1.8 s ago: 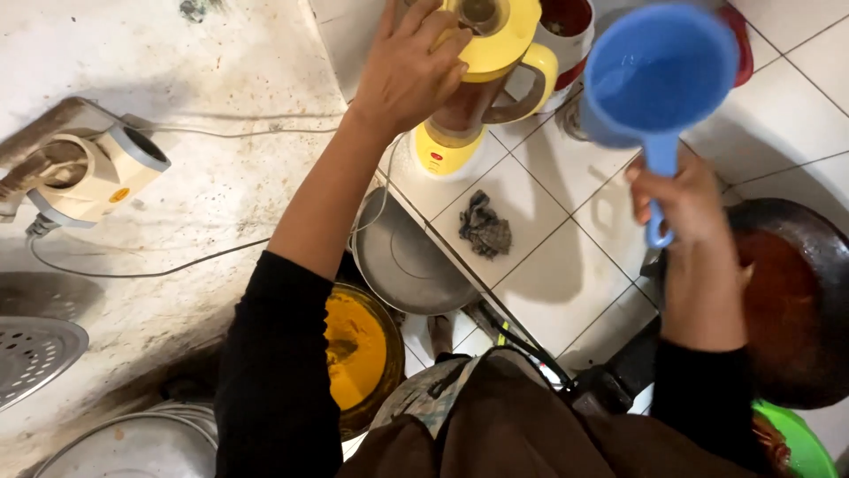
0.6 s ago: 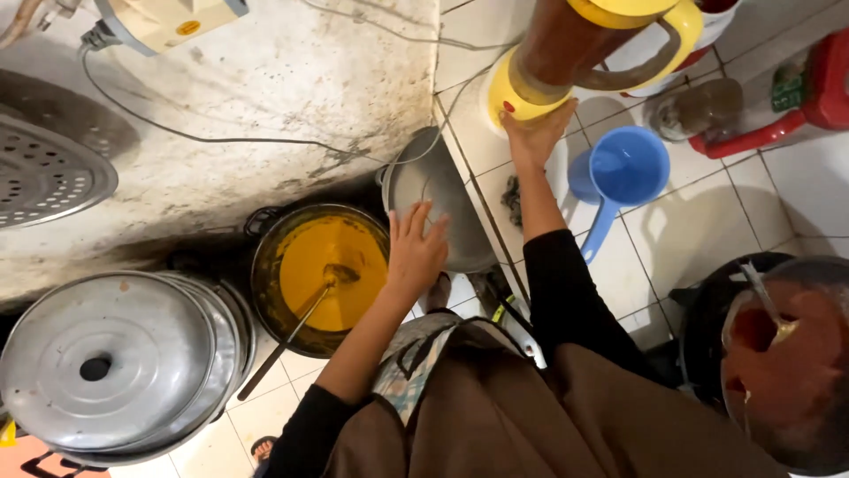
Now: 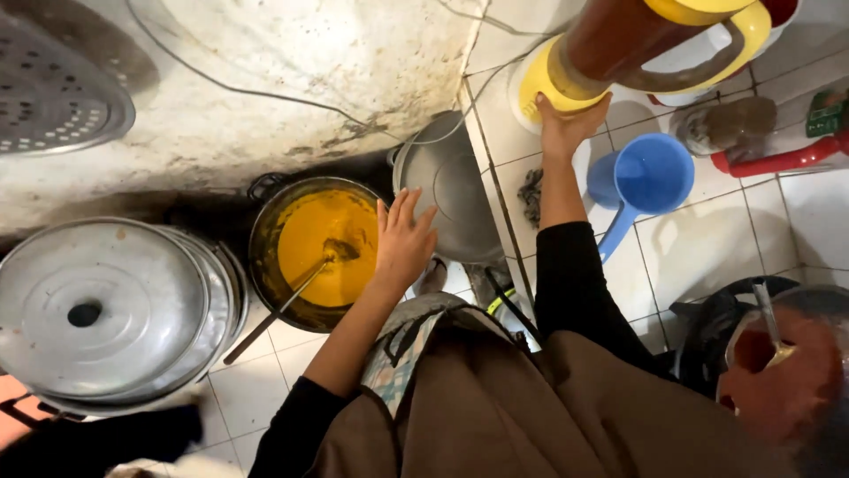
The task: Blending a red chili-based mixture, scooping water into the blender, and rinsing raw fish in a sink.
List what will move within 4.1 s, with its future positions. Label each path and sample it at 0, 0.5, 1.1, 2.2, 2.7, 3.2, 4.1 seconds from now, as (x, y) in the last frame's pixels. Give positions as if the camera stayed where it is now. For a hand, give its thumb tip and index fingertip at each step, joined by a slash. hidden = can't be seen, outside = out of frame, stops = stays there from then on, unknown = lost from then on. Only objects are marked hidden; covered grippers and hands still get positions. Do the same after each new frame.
left hand: (432, 233)/(434, 208) (424, 253)/(423, 227) (422, 259)/(421, 235) (423, 257)/(422, 233) (421, 261)/(420, 237) (442, 265)/(442, 242) outside
right hand: (539, 97)/(610, 90) (544, 93)/(612, 80) (542, 93)/(610, 82) (545, 93)/(615, 87) (530, 109)/(612, 92) (528, 110)/(610, 96) outside

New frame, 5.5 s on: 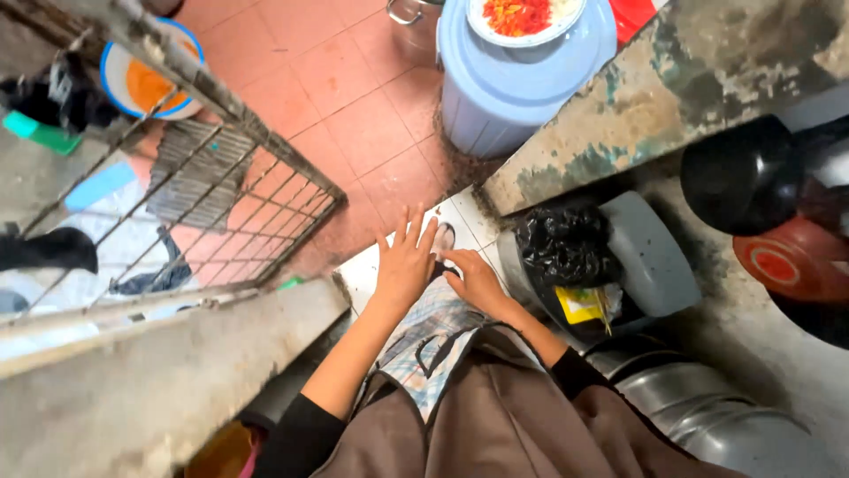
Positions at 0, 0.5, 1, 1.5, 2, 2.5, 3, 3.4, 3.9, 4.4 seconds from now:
oval plate of chilies, tomatoes and onions: (525, 11) (525, 11) (521, 20) (533, 14) (593, 13) (655, 20) (661, 13) (637, 18) stops
left hand: (431, 256)/(433, 217) (448, 89)/(454, 52) outside outside outside outside outside outside outside (452, 115)/(491, 129)
right hand: (446, 274)/(443, 253) (484, 95)/(487, 94) (509, 56)/(513, 61) (528, 44)/(533, 44) (577, 31)/(585, 35) (643, 23)/(654, 32) (643, 13)/(657, 14) (596, 35)/(600, 44) (552, 6)/(575, 12) (494, 161)/(517, 177)

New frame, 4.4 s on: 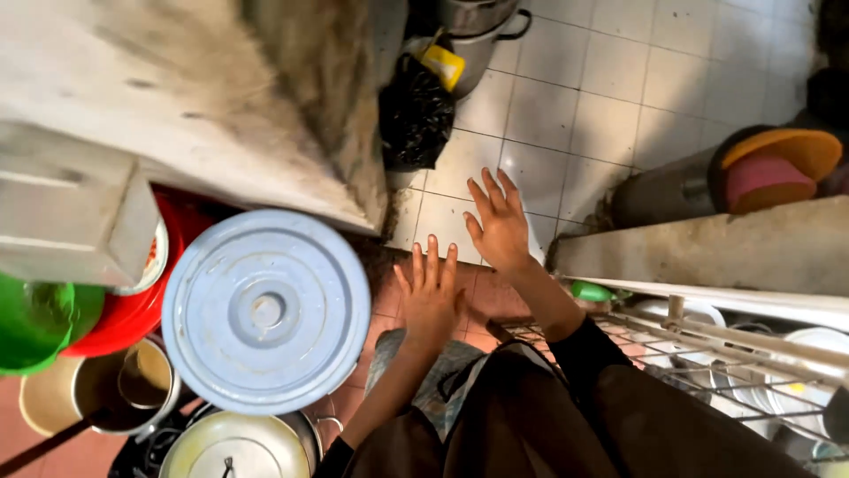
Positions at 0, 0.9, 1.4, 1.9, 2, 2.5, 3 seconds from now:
left hand: (456, 291)/(447, 246) outside outside outside outside outside outside
right hand: (465, 219)/(467, 186) outside outside outside outside outside outside

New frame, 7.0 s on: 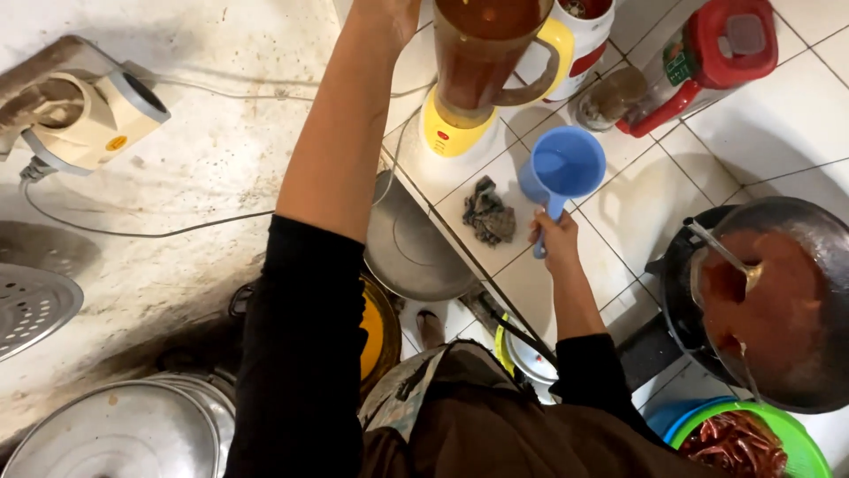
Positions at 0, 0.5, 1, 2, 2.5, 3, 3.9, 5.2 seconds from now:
blue plastic water scoop: (565, 166) (681, 48) outside outside (656, 126) (577, 252) stops
yellow blender lid: hidden hidden outside outside (520, 8) (512, 20) (494, 45) (494, 45)
dark gray rag: (488, 212) (488, 212) (488, 212) (488, 212) (488, 212) (488, 212) (533, 86) (612, 189)
right hand: (538, 212)/(541, 212) (646, 152)/(651, 141) (678, 67)/(686, 47) outside (633, 228)/(649, 219) (573, 300)/(603, 288) (540, 124)/(535, 109) (579, 191)/(582, 192)

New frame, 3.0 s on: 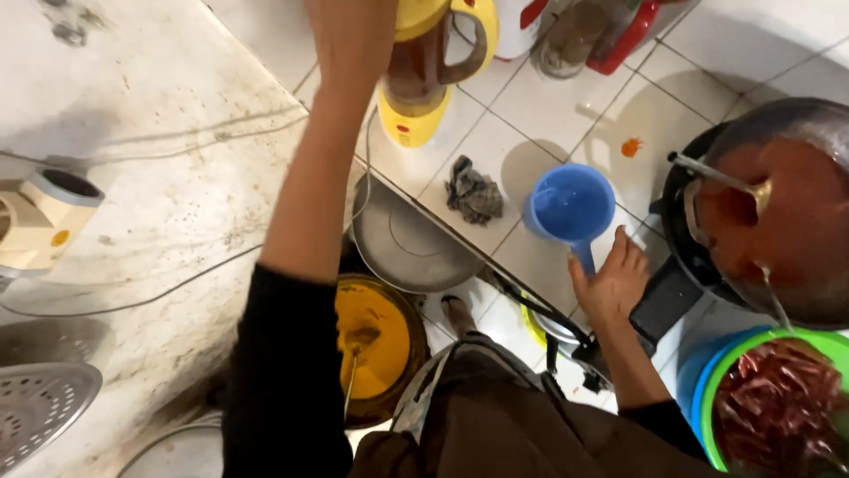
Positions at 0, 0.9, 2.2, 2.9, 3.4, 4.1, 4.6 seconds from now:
yellow blender lid: outside (401, 17) stops
dark gray rag: (472, 191) (471, 44) (601, 124) (471, 158) (442, 149) (427, 164) (431, 168)
right hand: (571, 253)/(599, 234) (484, 82)/(475, 67) (566, 136)/(570, 136) (405, 138)/(451, 94) (431, 164)/(455, 122) (436, 169)/(426, 157) (446, 175)/(437, 162)

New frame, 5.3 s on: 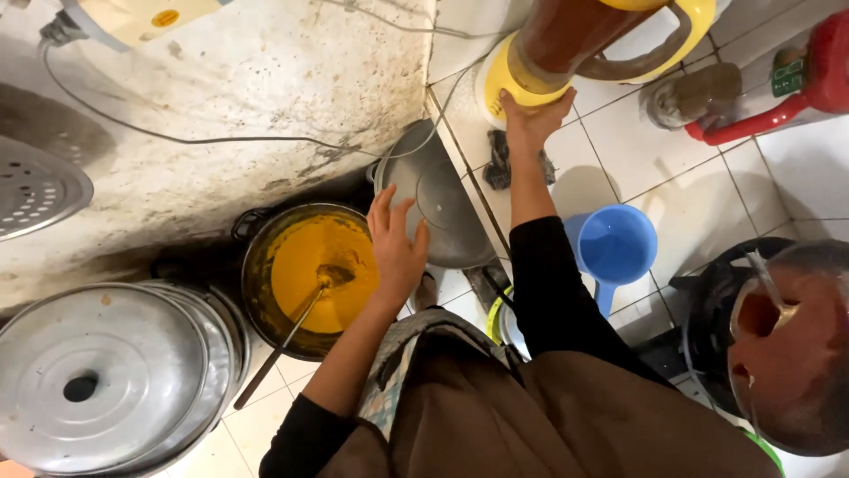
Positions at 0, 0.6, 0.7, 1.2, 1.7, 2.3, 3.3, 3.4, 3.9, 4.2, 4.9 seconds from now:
left hand: (422, 223)/(411, 202) (422, 229)/(413, 208) (423, 229)/(414, 208) (430, 251)/(412, 206) (432, 254)/(412, 210) stops

